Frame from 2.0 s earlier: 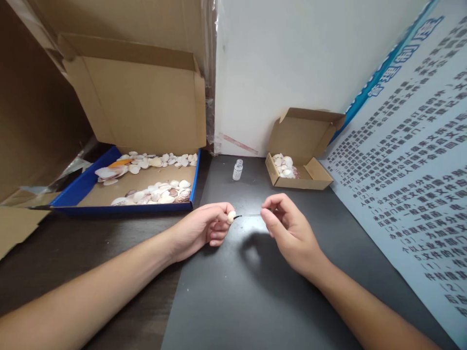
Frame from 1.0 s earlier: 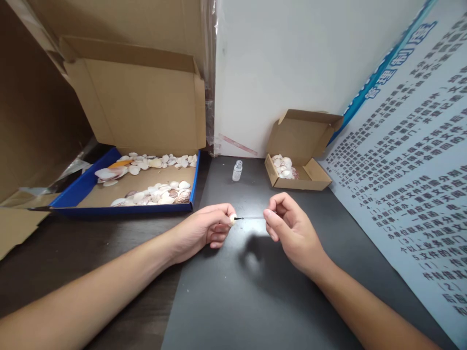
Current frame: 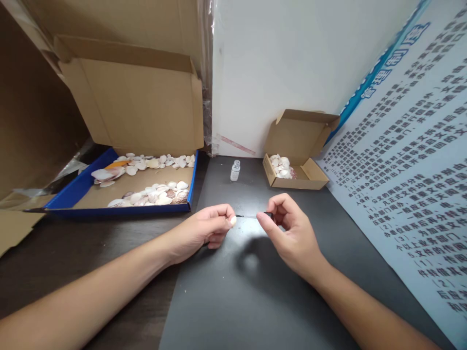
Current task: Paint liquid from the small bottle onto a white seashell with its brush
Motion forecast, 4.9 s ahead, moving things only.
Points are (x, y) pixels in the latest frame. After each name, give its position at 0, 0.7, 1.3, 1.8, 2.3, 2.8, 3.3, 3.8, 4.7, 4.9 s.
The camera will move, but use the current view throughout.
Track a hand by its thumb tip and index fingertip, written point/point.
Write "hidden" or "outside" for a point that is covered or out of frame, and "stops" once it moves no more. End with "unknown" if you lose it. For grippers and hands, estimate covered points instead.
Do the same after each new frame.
small white seashell: (233, 221) (234, 220) (233, 220) (233, 220) (235, 218) (233, 219) (232, 211) (220, 202) (220, 203) (223, 206)
black-capped applicator brush: (255, 217) (254, 221) (254, 222) (256, 217) (255, 218) (253, 219) (261, 207) (242, 206) (239, 214) (245, 213)
left hand: (239, 222)/(228, 224) (241, 223)/(230, 225) (240, 223)/(230, 225) (241, 223)/(231, 224) (242, 220)/(233, 224) (238, 221)/(231, 223) (238, 217)/(229, 216) (223, 203)/(211, 210) (225, 206)/(215, 208) (227, 209)/(216, 211)
right hand: (259, 213)/(271, 216) (259, 215)/(270, 218) (260, 214)/(271, 218) (259, 216)/(272, 219) (258, 216)/(270, 218) (257, 215)/(268, 217) (264, 200)/(273, 208) (248, 202)/(255, 206) (242, 216)/(254, 217) (246, 213)/(258, 216)

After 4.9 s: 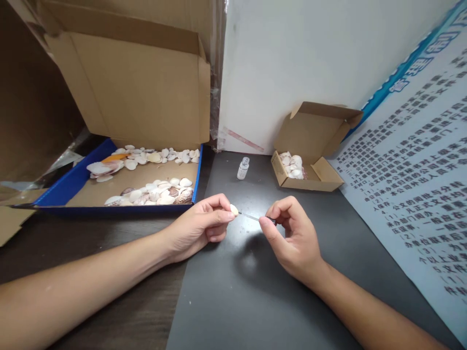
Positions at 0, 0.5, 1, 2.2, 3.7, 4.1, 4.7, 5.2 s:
right hand: (259, 219)/(273, 223) (262, 212)/(272, 219) (259, 215)/(270, 218) (260, 217)/(271, 219) (262, 213)/(267, 218) (257, 216)/(267, 218) (257, 214)/(263, 218) (260, 214)/(267, 216)

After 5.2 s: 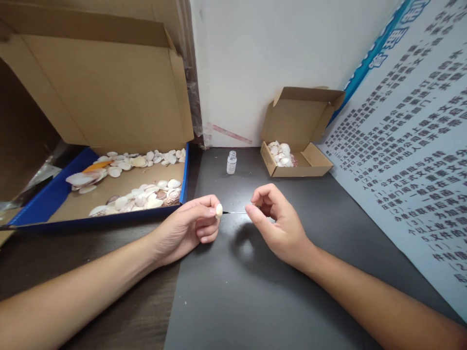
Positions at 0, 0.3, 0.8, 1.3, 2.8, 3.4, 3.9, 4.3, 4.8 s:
left hand: (221, 212)/(216, 216) (220, 213)/(215, 217) (226, 213)/(217, 215) (229, 216)/(218, 216) (229, 219)/(220, 218) (228, 220)/(219, 220) (228, 219)/(219, 220) (229, 221)/(219, 221) (228, 222)/(217, 221)

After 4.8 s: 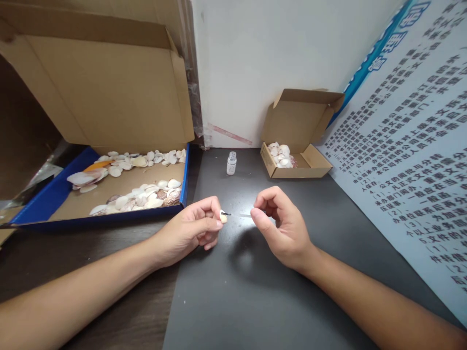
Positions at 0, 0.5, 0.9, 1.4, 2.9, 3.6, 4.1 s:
left hand: (228, 223)/(217, 221) (230, 222)/(220, 222) (229, 224)/(218, 222) (228, 222)/(218, 222) (223, 214)/(217, 219) (226, 217)/(217, 221) (226, 217)/(217, 221)

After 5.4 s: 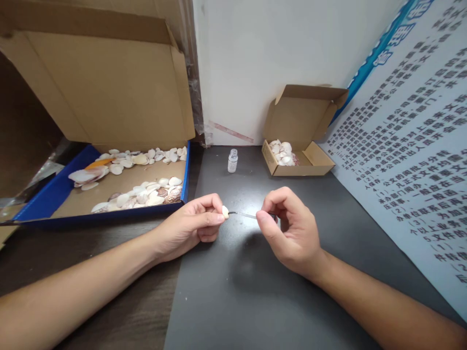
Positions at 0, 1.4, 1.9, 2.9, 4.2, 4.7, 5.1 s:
small white seashell: (225, 211) (225, 208) (226, 210) (221, 199) (222, 206) (224, 209) (223, 203)
black-capped applicator brush: (251, 216) (249, 212) (248, 213) (243, 204) (244, 214) (248, 212) (242, 214)
left hand: (229, 218)/(218, 217) (228, 212)/(216, 214) (229, 214)/(219, 216) (218, 196)/(213, 211) (224, 207)/(220, 213) (228, 209)/(219, 215) (225, 204)/(218, 210)
right hand: (254, 215)/(266, 219) (252, 204)/(260, 214) (255, 201)/(263, 212) (250, 202)/(253, 206) (243, 217)/(256, 215) (248, 213)/(261, 214) (243, 217)/(258, 217)

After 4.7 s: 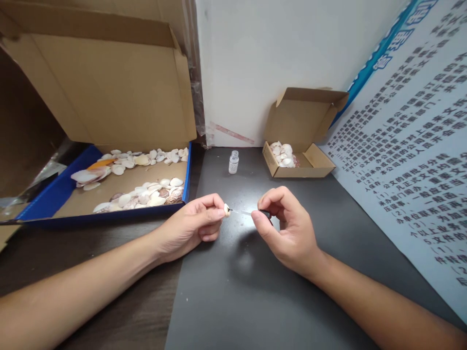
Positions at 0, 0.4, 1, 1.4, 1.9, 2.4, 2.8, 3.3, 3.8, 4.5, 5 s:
small white seashell: (226, 210) (224, 204) (223, 206) (223, 205) (226, 208) (224, 207) (223, 206) (223, 205) (222, 205) (231, 199) (231, 201)
black-capped applicator brush: (250, 213) (244, 215) (248, 209) (247, 214) (247, 212) (248, 212) (246, 211) (244, 211) (242, 212) (249, 191) (250, 201)
left hand: (230, 211)/(220, 216) (226, 205)/(220, 211) (225, 207)/(218, 213) (225, 207)/(217, 213) (227, 210)/(218, 215) (226, 208)/(218, 215) (225, 207)/(220, 213) (226, 208)/(221, 212) (225, 208)/(219, 211) (232, 201)/(226, 204) (232, 205)/(227, 206)
right hand: (250, 215)/(263, 215) (245, 218)/(260, 218) (252, 211)/(264, 212) (248, 215)/(261, 217) (253, 213)/(263, 214) (253, 211)/(261, 216) (252, 209)/(260, 214) (249, 209)/(257, 213) (245, 210)/(251, 214) (262, 180)/(258, 194) (254, 194)/(261, 200)

